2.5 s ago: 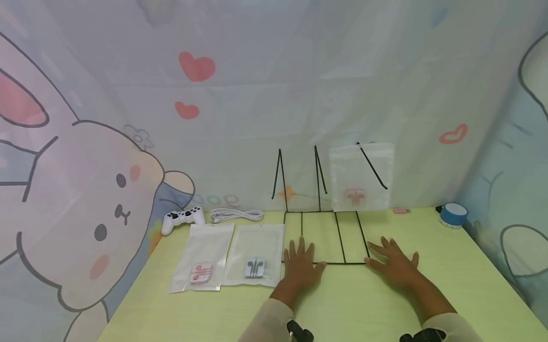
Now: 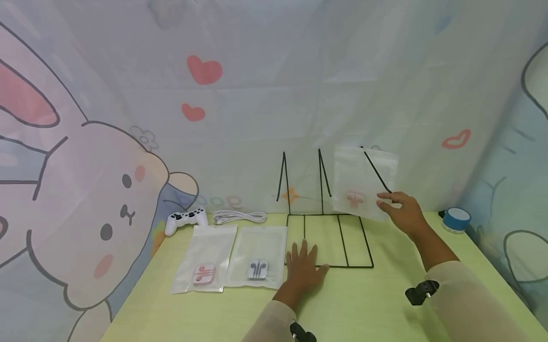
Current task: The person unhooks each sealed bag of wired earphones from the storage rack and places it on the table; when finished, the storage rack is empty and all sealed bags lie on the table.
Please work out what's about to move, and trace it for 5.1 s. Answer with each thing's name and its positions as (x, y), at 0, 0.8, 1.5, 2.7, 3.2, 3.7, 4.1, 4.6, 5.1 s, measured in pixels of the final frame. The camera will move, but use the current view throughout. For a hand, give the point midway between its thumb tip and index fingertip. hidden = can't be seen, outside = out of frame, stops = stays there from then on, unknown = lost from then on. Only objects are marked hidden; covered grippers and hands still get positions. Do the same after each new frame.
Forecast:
white sealed bag of pink earphones: (365, 182) (364, 183) (370, 188) (382, 197) (388, 205) (392, 211) (395, 216) (400, 222) (401, 227)
right hand: (369, 196) (364, 187) (370, 190) (382, 197) (388, 204) (392, 209) (395, 213) (401, 217) (405, 223)

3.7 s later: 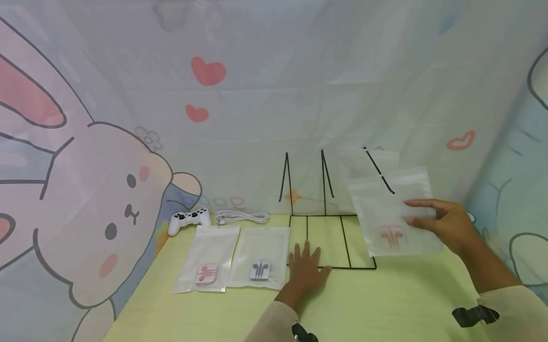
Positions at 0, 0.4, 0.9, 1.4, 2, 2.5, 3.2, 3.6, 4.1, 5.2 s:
white sealed bag of pink earphones: (395, 212) (398, 217) (403, 223) (404, 228) (405, 235) (407, 244) (417, 246) (419, 248) (416, 248) (413, 255)
right hand: (395, 210) (398, 214) (404, 219) (408, 224) (407, 230) (407, 237) (417, 236) (415, 238) (409, 238) (408, 245)

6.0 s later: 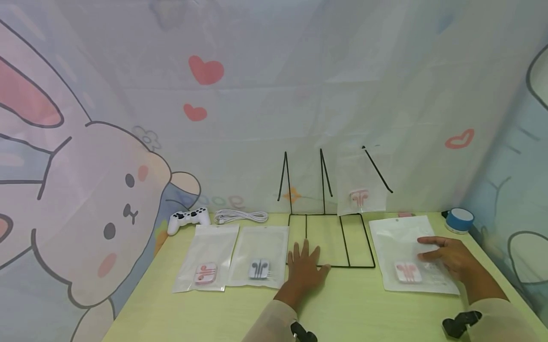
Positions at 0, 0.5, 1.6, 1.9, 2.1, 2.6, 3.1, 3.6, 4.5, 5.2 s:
right hand: (405, 243) (407, 242) (407, 241) (404, 237) (402, 234) (390, 223) (379, 210) (374, 204) (366, 197) (359, 200)

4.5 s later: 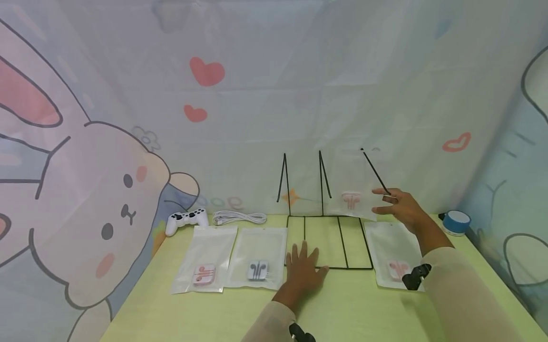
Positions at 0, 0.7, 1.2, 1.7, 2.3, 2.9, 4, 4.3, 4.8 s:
white sealed bag of pink earphones: (360, 185) (362, 188) (367, 194) (371, 200) (376, 204) (383, 213) (392, 228) (394, 231) (396, 234)
right hand: (364, 198) (357, 201) (360, 204) (366, 208) (371, 212) (379, 220) (389, 234) (391, 237) (392, 240)

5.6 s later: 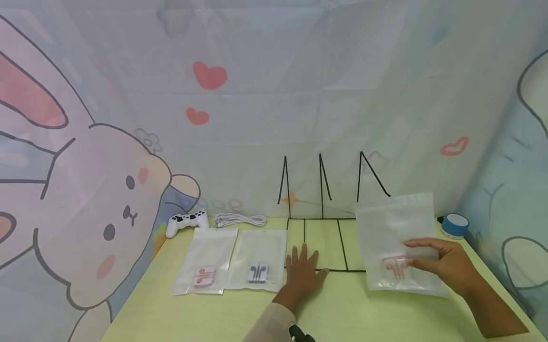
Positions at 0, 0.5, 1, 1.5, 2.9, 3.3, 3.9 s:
white sealed bag of pink earphones: (398, 243) (404, 243) (414, 248) (431, 251) hidden hidden (452, 271)
right hand: (396, 247) (403, 245) (409, 246) (424, 248) unknown

